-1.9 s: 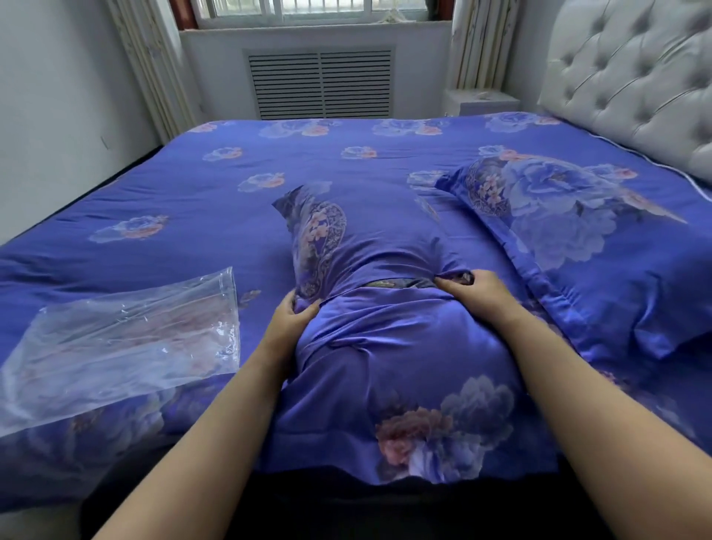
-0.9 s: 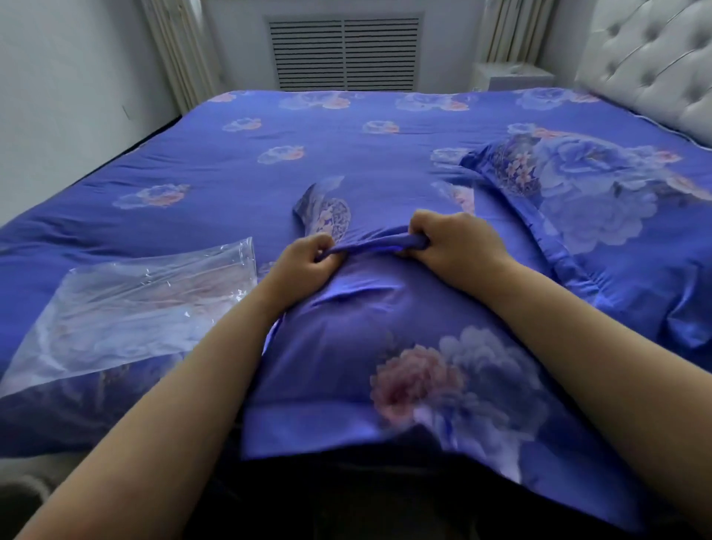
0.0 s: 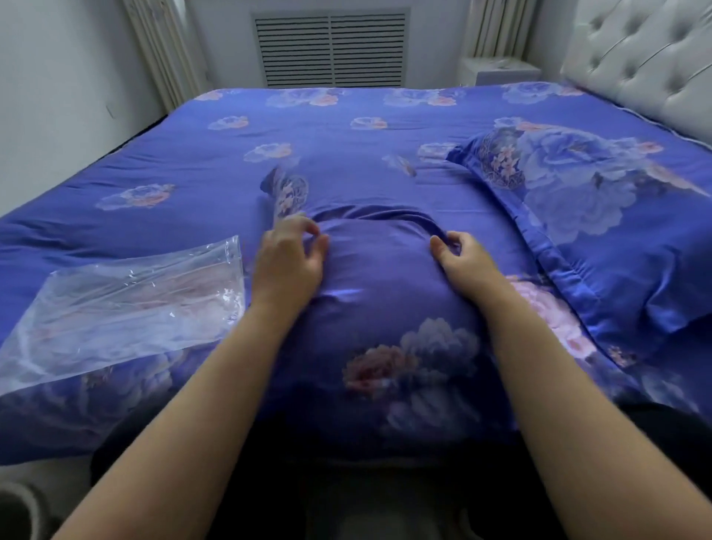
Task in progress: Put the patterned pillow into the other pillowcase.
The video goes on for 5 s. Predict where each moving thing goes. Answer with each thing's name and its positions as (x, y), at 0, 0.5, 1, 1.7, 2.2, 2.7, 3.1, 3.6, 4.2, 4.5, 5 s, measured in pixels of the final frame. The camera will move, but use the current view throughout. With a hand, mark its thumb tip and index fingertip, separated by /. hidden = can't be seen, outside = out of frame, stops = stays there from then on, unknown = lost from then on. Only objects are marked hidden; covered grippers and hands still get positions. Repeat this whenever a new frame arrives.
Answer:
pillow in purple floral pillowcase: (373, 267) (368, 277) (375, 281) (380, 282) (368, 278) (366, 273) (366, 273) (370, 272) (364, 276) (361, 278) (383, 281)
left hand: (324, 238)/(316, 238) (447, 333)/(438, 317) (452, 330)/(449, 333) (460, 341)/(464, 337) (441, 321)/(431, 326) (445, 303)/(435, 312) (455, 316)/(441, 309) (477, 271)/(467, 265) (439, 259)/(424, 263) (437, 271)/(423, 275) (354, 315)/(330, 302)
right hand: (429, 241)/(442, 238) (469, 373)/(496, 363) (501, 369)/(496, 373) (460, 361)/(458, 366) (461, 343)/(448, 327) (440, 348)/(443, 329) (465, 390)/(487, 387) (460, 374)/(474, 361) (520, 335)/(524, 348) (484, 313)/(492, 330) (512, 285)/(513, 284)

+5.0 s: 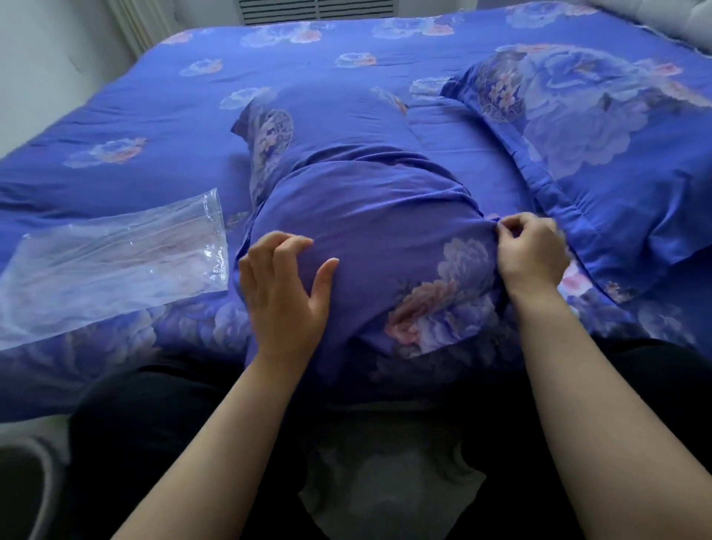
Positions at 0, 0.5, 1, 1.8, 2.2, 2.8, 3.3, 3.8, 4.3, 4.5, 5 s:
pillow in purple floral pillowcase: (362, 223) (352, 224) (343, 222) (344, 218) (362, 236) (348, 231) (339, 239) (345, 235) (331, 252) (327, 250) (339, 242)
left hand: (328, 258)/(302, 245) (242, 304)/(242, 304) (263, 271)/(269, 276) (308, 321)/(287, 295) (296, 314)/(297, 289) (251, 353)/(259, 349) (243, 347)/(245, 344) (280, 293)/(260, 284) (224, 341)/(235, 315) (227, 238)/(225, 208) (286, 179)/(283, 180)
right hand: (503, 221)/(505, 220) (285, 317)/(293, 295) (284, 241)/(292, 243) (295, 254)/(304, 257) (274, 207)/(289, 188) (287, 156)/(305, 154) (255, 188)/(285, 168) (302, 189)/(333, 178) (305, 207)/(347, 208) (311, 183)/(306, 169) (379, 194)/(381, 189)

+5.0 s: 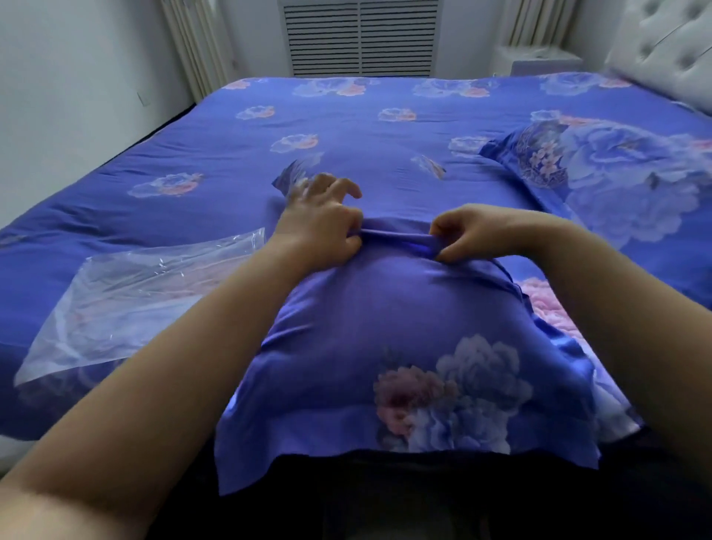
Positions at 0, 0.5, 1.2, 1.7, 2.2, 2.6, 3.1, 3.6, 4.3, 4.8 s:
pillow in purple floral pillowcase: (395, 301) (395, 300) (401, 302) (402, 304) (401, 303) (402, 309) (413, 299) (403, 287) (386, 320) (392, 315)
left hand: (351, 236)/(347, 236) (322, 263)/(323, 259) (336, 274)/(342, 268) (313, 286)/(321, 287) (327, 266)/(327, 230) (305, 285)/(302, 279) (316, 266)/(312, 260) (312, 245)/(301, 247) (302, 281)/(293, 277) (367, 227)/(358, 221)
right hand: (439, 259)/(441, 255) (472, 227)/(473, 222) (472, 264)/(467, 254) (474, 287)/(474, 285) (479, 261)/(465, 212) (492, 274)/(479, 265) (499, 225)/(495, 221) (504, 233)/(495, 231) (491, 263)/(478, 260) (425, 235)/(430, 228)

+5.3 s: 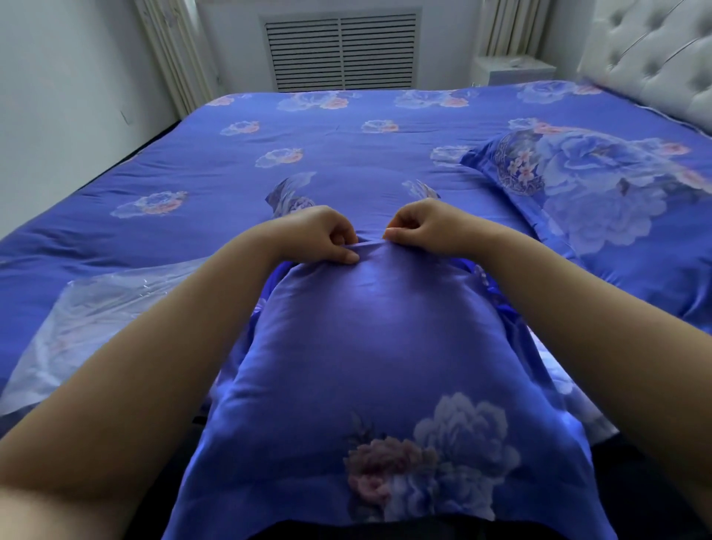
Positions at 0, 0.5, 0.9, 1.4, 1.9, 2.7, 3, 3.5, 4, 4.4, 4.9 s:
pillow in purple floral pillowcase: (378, 334) (377, 338) (376, 334) (377, 336) (375, 335) (380, 335) (379, 332) (377, 333) (380, 337) (389, 349) (392, 364)
left hand: (357, 257)/(355, 249) (319, 264)/(313, 261) (315, 265)/(308, 266) (294, 267)/(295, 268) (281, 287)/(282, 283) (296, 306)/(300, 295) (255, 291)/(258, 295) (266, 281)/(270, 275) (289, 268)/(288, 238) (291, 280)/(307, 262) (302, 310)/(306, 311)
right hand: (383, 234)/(383, 238) (411, 259)/(414, 253) (432, 253)/(439, 247) (475, 260)/(467, 260) (467, 265)/(466, 264) (476, 286)/(470, 287) (488, 281)/(489, 283) (475, 268)/(470, 260) (447, 264)/(446, 234) (479, 275)/(454, 252) (477, 297)/(454, 285)

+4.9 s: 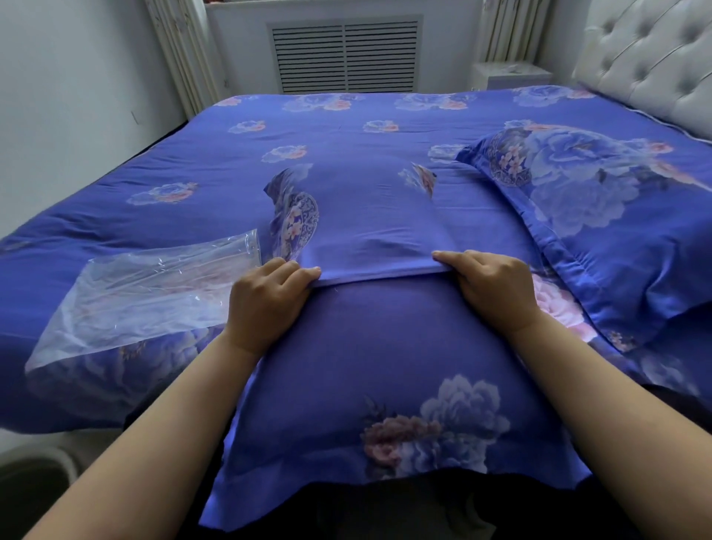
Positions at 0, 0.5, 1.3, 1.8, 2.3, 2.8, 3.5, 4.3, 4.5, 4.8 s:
pillow in purple floral pillowcase: (384, 317) (380, 314) (391, 311) (389, 304) (381, 310) (374, 314) (339, 238) (492, 214) (553, 243) (510, 243)
left hand: (306, 267)/(310, 270) (292, 287)/(311, 254) (323, 272)/(329, 269) (320, 286)/(329, 283) (332, 286)/(325, 302) (322, 277)/(302, 262) (308, 158)/(309, 158) (485, 237)/(485, 215) (445, 275)/(442, 261) (398, 268)/(404, 263)
right hand: (459, 260)/(440, 251) (480, 277)/(468, 257) (489, 256)/(478, 247) (507, 303)/(496, 292) (474, 298)/(462, 296) (425, 273)/(444, 257) (387, 172)/(401, 179) (524, 131)/(523, 105) (480, 244)/(495, 215) (422, 236)/(427, 220)

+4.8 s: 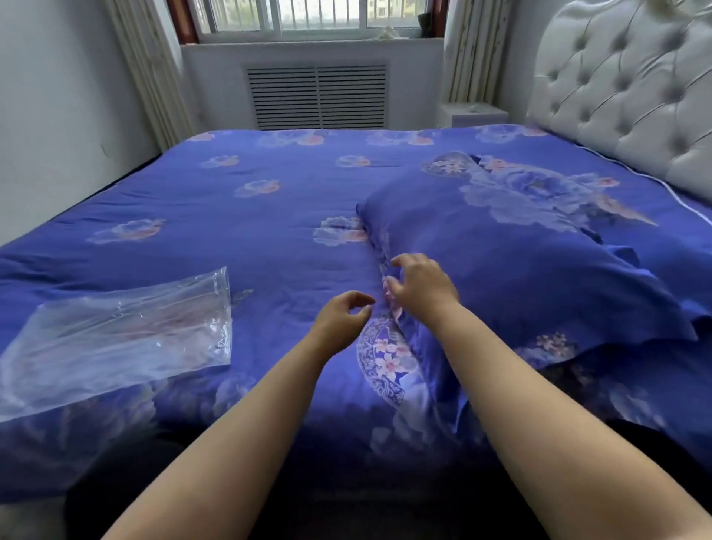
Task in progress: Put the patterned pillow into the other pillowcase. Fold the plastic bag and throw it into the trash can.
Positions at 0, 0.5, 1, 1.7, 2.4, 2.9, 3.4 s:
clear plastic bag: (120, 340) (89, 338) (106, 313) (147, 358) (158, 368) (22, 413) outside
left hand: (368, 308)/(373, 302) (165, 370)/(165, 336) (87, 353)/(93, 370) (136, 370)/(118, 373) (130, 387)/(143, 374) outside outside
right hand: (390, 276)/(394, 259) (241, 362)/(228, 340) (231, 325)/(258, 287) (261, 330)/(289, 355) (290, 348)/(274, 340) (208, 338)/(202, 329) (77, 418)/(75, 417)

